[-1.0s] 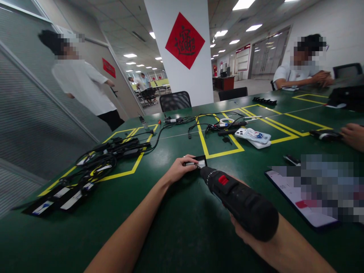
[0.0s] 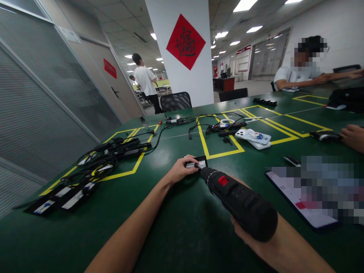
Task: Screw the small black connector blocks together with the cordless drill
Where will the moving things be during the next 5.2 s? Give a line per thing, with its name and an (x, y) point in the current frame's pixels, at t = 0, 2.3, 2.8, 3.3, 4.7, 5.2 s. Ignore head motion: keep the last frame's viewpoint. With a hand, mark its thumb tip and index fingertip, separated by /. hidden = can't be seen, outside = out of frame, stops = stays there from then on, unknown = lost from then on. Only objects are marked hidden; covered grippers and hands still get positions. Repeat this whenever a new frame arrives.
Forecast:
right hand: (232, 209)/(221, 176) (234, 216)/(222, 174) (234, 215)/(224, 174) unknown

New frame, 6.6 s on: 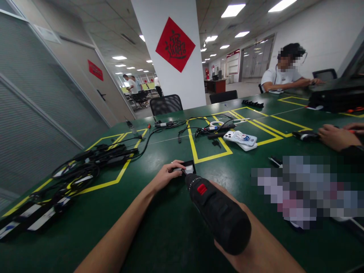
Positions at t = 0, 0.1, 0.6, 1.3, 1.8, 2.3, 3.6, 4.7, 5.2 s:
black cordless drill: (216, 210) (217, 210) (216, 211) (216, 212) (220, 216) (225, 220) (212, 215) (212, 218) (210, 221)

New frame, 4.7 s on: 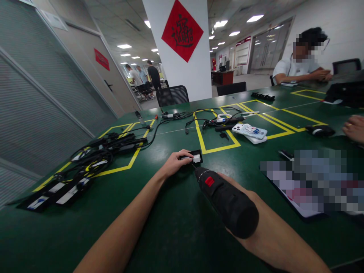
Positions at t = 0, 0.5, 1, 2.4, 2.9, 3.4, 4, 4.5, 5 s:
right hand: (232, 220)/(216, 175) (229, 221)/(216, 175) (231, 222)/(217, 175) (232, 217)/(223, 172) (229, 221)/(220, 174) stops

